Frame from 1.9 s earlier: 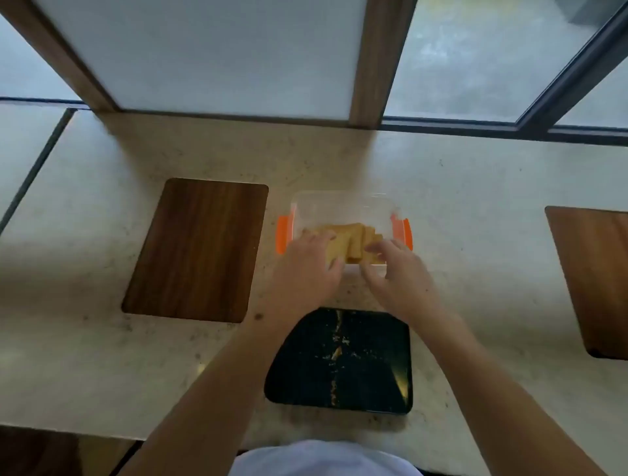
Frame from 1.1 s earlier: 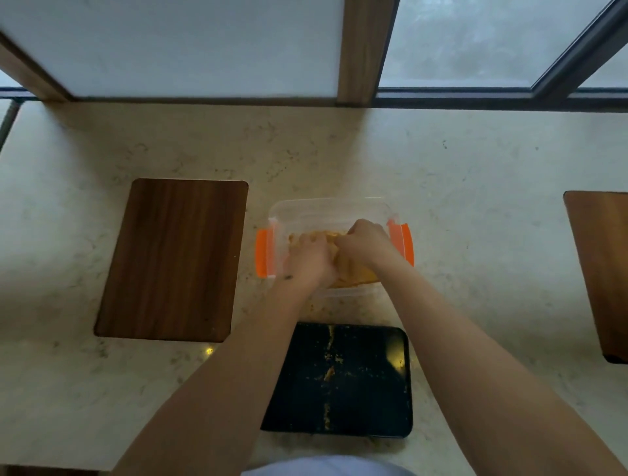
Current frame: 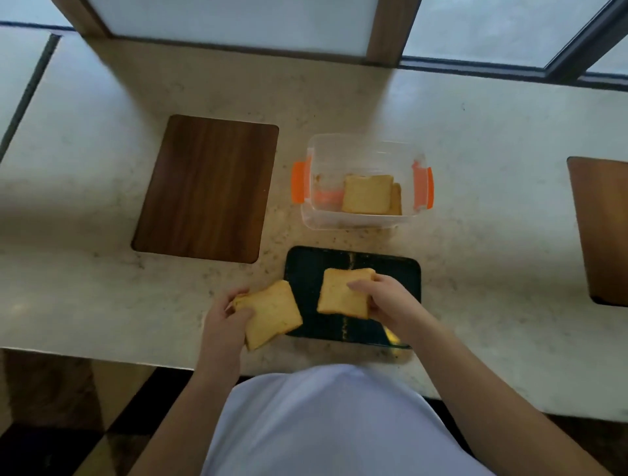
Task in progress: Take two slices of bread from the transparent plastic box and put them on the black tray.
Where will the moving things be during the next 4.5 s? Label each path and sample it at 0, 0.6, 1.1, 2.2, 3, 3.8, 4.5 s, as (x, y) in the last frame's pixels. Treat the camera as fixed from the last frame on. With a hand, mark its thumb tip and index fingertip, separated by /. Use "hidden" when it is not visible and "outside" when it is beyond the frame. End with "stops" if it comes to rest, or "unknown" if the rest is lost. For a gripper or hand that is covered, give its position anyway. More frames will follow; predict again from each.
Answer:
slice of bread: (346, 292) (322, 272) (312, 269) stops
slice of bread: (269, 313) (272, 307) (261, 307) (321, 305) (313, 315) stops
left hand: (250, 311)/(251, 287) (257, 299)/(255, 277) (246, 298)/(242, 275) (299, 290)/(296, 280) (290, 308)/(297, 300) (303, 331)/(288, 294) (283, 333)/(286, 306)
right hand: (346, 282)/(350, 279) (336, 285)/(353, 270) (318, 289)/(339, 267) (342, 309)/(342, 300) (334, 320)/(337, 310) (320, 335)/(337, 304) (320, 334)/(333, 302)

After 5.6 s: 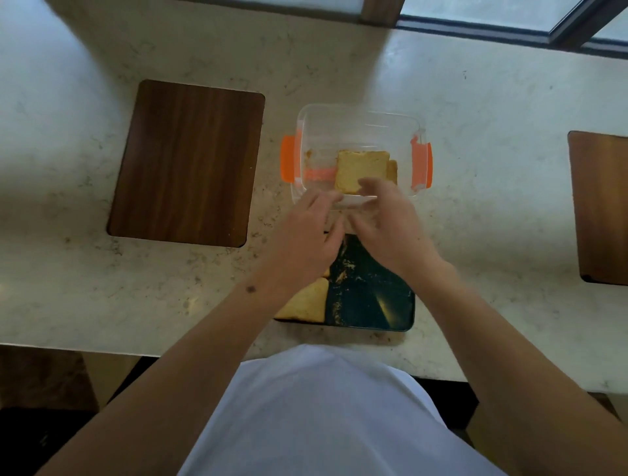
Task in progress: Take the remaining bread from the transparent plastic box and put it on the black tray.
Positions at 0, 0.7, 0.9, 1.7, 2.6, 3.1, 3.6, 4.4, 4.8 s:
slice of bread: (390, 172) (390, 172) (390, 172) (377, 140) (361, 253) (379, 282) (385, 273) (384, 267) (384, 262)
slice of bread: (361, 172) (365, 172) (359, 172) (364, 138) (346, 259) (339, 287) stops
left hand: (340, 216)/(341, 195) (342, 174)/(344, 174) (343, 181)/(336, 179) (366, 106)/(361, 143) (366, 246)/(351, 241) (360, 276)/(336, 266) (356, 281)/(330, 270) (357, 285)/(335, 272) (357, 283)/(336, 272)
right hand: (350, 211)/(359, 178) (379, 165)/(375, 163) (379, 174)/(381, 174) (392, 131)/(391, 136) (373, 277)/(375, 242) (396, 285)/(391, 288) (407, 273)/(414, 263) (395, 287)/(393, 247) (396, 278)/(395, 243)

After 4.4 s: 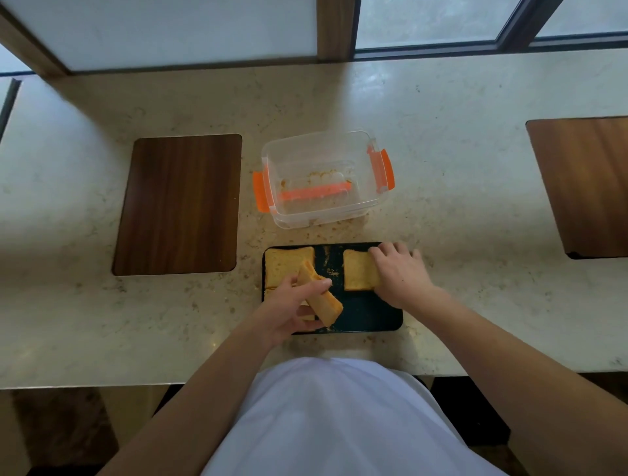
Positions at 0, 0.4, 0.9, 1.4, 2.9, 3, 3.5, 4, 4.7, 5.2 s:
slice of bread: (320, 293) (321, 293) (321, 290) (347, 288) (368, 311) stops
left hand: (332, 286)/(317, 279) (332, 284)/(318, 279) (335, 280)/(312, 266) (336, 271)/(332, 275) (347, 305)/(346, 307) (349, 304)/(340, 298) (343, 302)/(342, 296) (346, 303)/(343, 294) (297, 311)/(295, 275) (279, 283)/(274, 276)
right hand: (380, 288)/(372, 250) (379, 279)/(374, 246) (353, 290)/(339, 268) (358, 277)/(353, 265) (399, 305)/(391, 301) (403, 305)/(395, 299) (407, 303)/(397, 296) (386, 298)/(379, 291) (349, 305)/(348, 269) (306, 277)/(315, 261)

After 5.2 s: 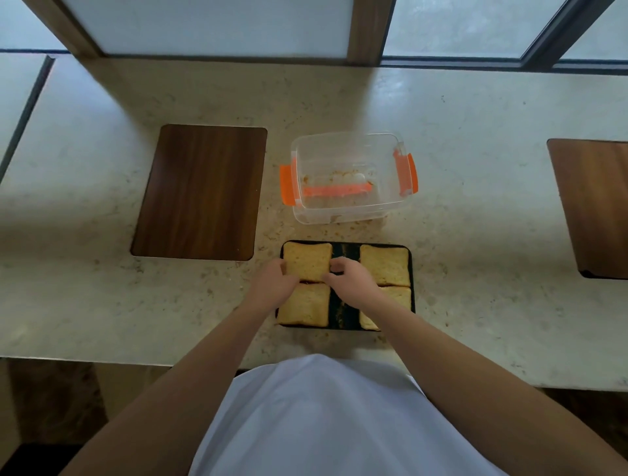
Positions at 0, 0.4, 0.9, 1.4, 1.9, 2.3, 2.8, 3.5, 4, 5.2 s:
left hand: (296, 276)/(290, 269) (310, 277)/(297, 263) (293, 308)/(282, 288) (306, 306)/(296, 289) (302, 279)/(294, 259) (303, 278)/(294, 257) (300, 280)/(289, 260) (369, 286)/(362, 265) (373, 288)/(361, 267) (373, 276)/(363, 266)
right hand: (323, 272)/(332, 258) (334, 274)/(340, 261) (325, 306)/(329, 297) (335, 304)/(339, 297) (349, 279)/(341, 269) (344, 276)/(337, 268) (334, 273)/(332, 267) (403, 285)/(409, 274) (398, 284)/(404, 277) (394, 280)/(399, 270)

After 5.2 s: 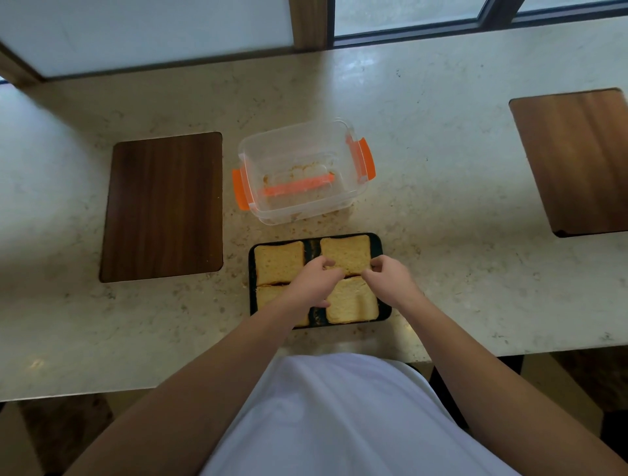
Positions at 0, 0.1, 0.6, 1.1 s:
left hand: (340, 270)/(333, 259) (343, 270)/(335, 260) (344, 268)/(338, 262) (313, 272)/(313, 258)
right hand: (365, 269)/(371, 258) (367, 269)/(373, 258) (366, 269)/(373, 258) (341, 263)/(345, 240)

